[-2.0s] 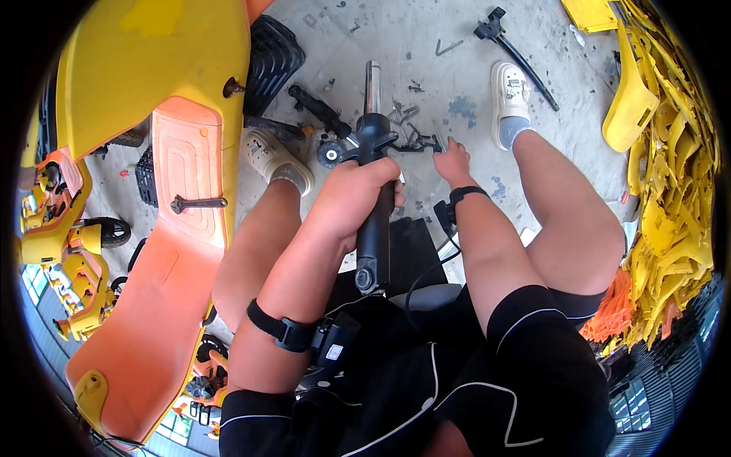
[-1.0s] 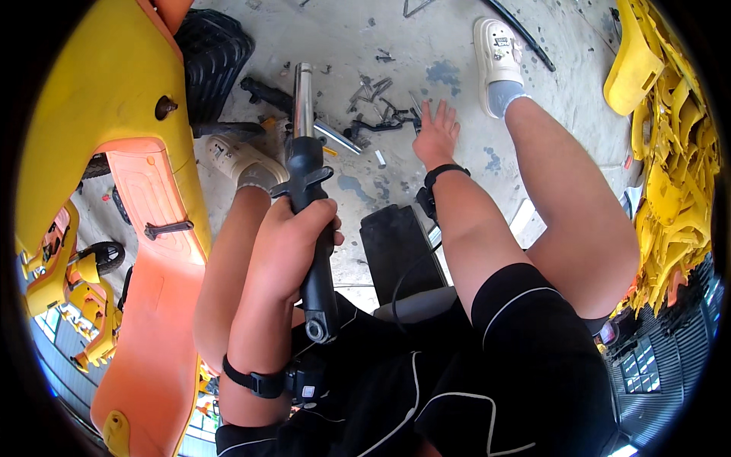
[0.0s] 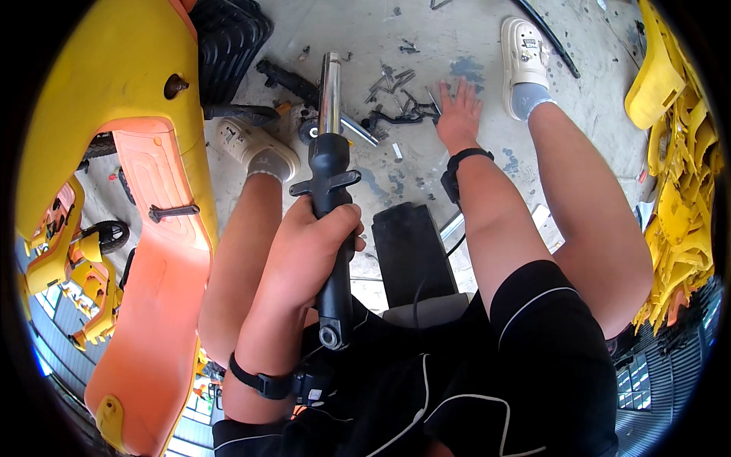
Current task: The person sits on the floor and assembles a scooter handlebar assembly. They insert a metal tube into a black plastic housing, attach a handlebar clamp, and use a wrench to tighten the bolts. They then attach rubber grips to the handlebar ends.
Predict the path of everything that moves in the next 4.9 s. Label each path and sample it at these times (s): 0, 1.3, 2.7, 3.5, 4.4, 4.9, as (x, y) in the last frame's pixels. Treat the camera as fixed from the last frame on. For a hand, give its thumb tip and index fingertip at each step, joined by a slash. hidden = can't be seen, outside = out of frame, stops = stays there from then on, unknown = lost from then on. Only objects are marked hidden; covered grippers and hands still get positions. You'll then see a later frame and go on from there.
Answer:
black and chrome fork shock absorber: (329, 166) (339, 168) (337, 183) (342, 186) (344, 133) (307, 151)
left hand: (357, 206)/(353, 213) (368, 266)/(346, 234) (364, 279)/(344, 235) (367, 276)/(350, 232) (370, 234)/(346, 198) (337, 209)/(330, 209)
right hand: (450, 114)/(444, 81) (457, 163)/(262, 140) (440, 119)/outside unknown

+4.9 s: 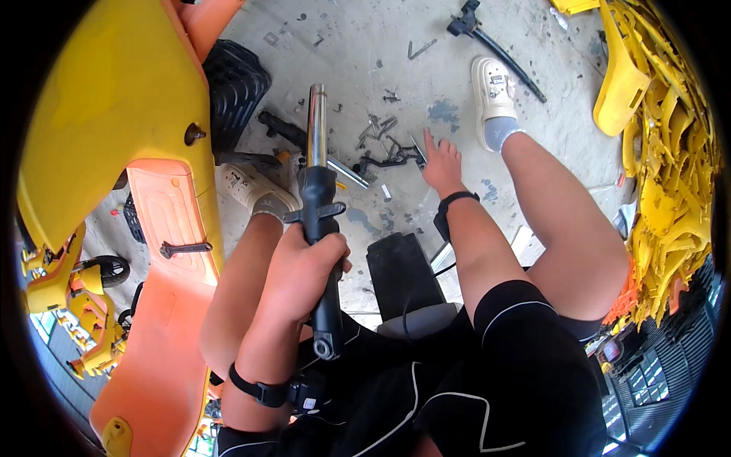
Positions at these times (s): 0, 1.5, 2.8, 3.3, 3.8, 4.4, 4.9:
black and chrome fork shock absorber: (316, 194) (324, 189) (358, 193) (356, 191) (354, 177) (339, 165) (335, 178)
left hand: (342, 239)/(336, 240) (362, 261)/(341, 222) (384, 269)/(361, 217) (384, 267)/(363, 216) (375, 257)/(365, 219) (371, 244)/(363, 215) (368, 216)/(376, 227)
right hand: (433, 163)/(428, 131) (458, 175)/(375, 55) (473, 145)/outside (479, 148)/(324, 71) (459, 153)/(313, 116) (452, 89)/(427, 12) (404, 100)/(412, 109)

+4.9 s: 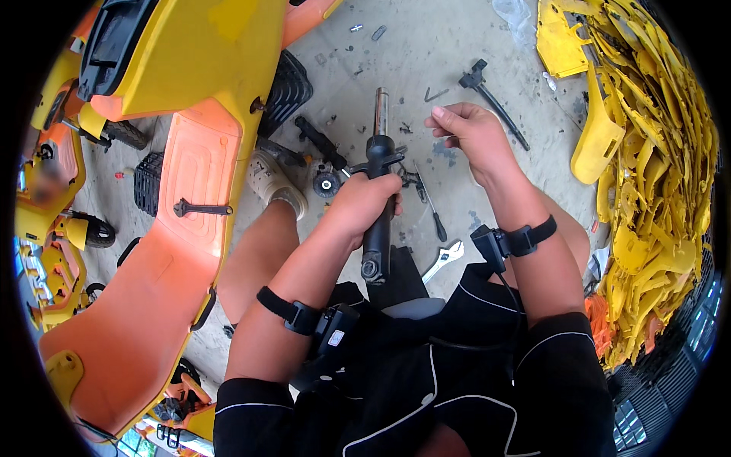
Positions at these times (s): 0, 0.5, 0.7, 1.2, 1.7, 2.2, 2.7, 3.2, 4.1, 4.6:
black and chrome fork shock absorber: (379, 153) (392, 165) (396, 172) (397, 151) (384, 111) (370, 114) (371, 106) (405, 162) (407, 231) (406, 231)
left hand: (398, 183)/(400, 195) (407, 187)/(410, 201) (409, 191)/(413, 203) (416, 183)/(415, 186) (419, 156)/(412, 144) (407, 155)/(385, 150) (410, 155)/(376, 144) (428, 186)/(431, 194) (417, 240)/(426, 244) (423, 233)/(434, 234)
right hand: (435, 108)/(437, 118) (450, 119)/(451, 132) (455, 125)/(451, 130) (454, 173)/(451, 163) (392, 240)/(392, 206) (390, 240)/(380, 217) (398, 238)/(381, 214) (421, 231)/(437, 194) (413, 248)/(422, 247) (425, 233)/(429, 233)

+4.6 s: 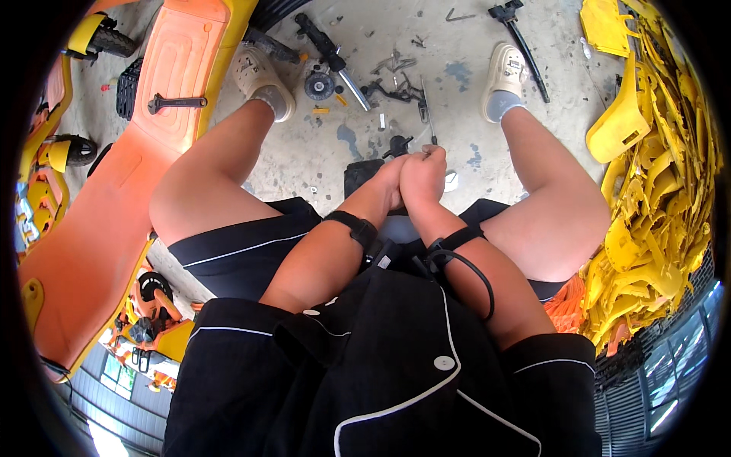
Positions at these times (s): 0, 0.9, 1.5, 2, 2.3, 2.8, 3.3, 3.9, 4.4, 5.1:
black and chrome fork shock absorber: (399, 145) (396, 136) (396, 134) (397, 131) (397, 129) (396, 126) (398, 126) (397, 126) (397, 130) (424, 111)
left hand: (417, 151)/(430, 155) (420, 121)/(432, 126) (415, 130)/(426, 136) (417, 133)/(427, 140) (418, 129)/(428, 136) (416, 132)/(425, 140) (417, 129)/(426, 138) (418, 127)/(426, 136) (421, 133)/(429, 143) (437, 152)/(436, 161)
right hand: (420, 150)/(424, 152) (405, 146)/(405, 144) (399, 149)/(401, 148) (407, 147)/(403, 144) (404, 145)/(402, 143) (401, 143)/(401, 143) (401, 140)/(400, 142) (402, 140)/(400, 140) (410, 145)/(405, 143) (451, 125)/(451, 121)

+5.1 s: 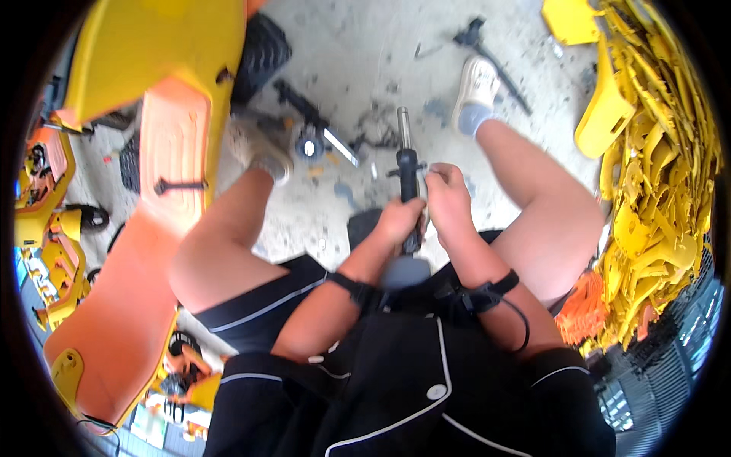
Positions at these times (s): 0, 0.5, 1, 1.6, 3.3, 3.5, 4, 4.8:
black and chrome fork shock absorber: (407, 163) (446, 147) hidden hidden outside hidden hidden hidden
left hand: (425, 201)/(426, 210) (434, 239)/(409, 195) (480, 431)/(468, 446) outside outside outside outside outside
right hand: (432, 175)/(433, 169) (507, 247)/(479, 101) unknown

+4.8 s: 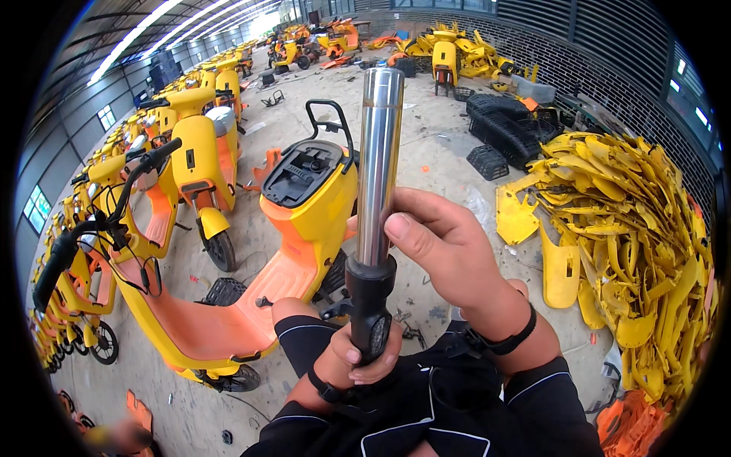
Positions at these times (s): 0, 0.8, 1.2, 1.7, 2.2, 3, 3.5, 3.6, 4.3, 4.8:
black and chrome fork shock absorber: (370, 280) (404, 262) (408, 251) (402, 241) (409, 247) (399, 255) (395, 271) (396, 271) (397, 267) (390, 261)
left hand: (350, 359)/(388, 360) (406, 336)/(415, 317) (403, 309)/(396, 291) (399, 298)/(379, 273) (406, 308)/(398, 291) (386, 300)/(375, 287) (392, 309)/(383, 305) (395, 309)/(386, 305) (399, 303)/(390, 295) (396, 301)/(391, 293)
right hand: (394, 219)/(365, 200) (438, 172)/(404, 193) (450, 168)/(415, 180) (450, 162)/(412, 169) (446, 173)/(416, 179) (440, 256)/(439, 267) (416, 269)/(413, 286) (421, 258)/(415, 280) (440, 235)/(421, 245) (405, 259)/(386, 257)

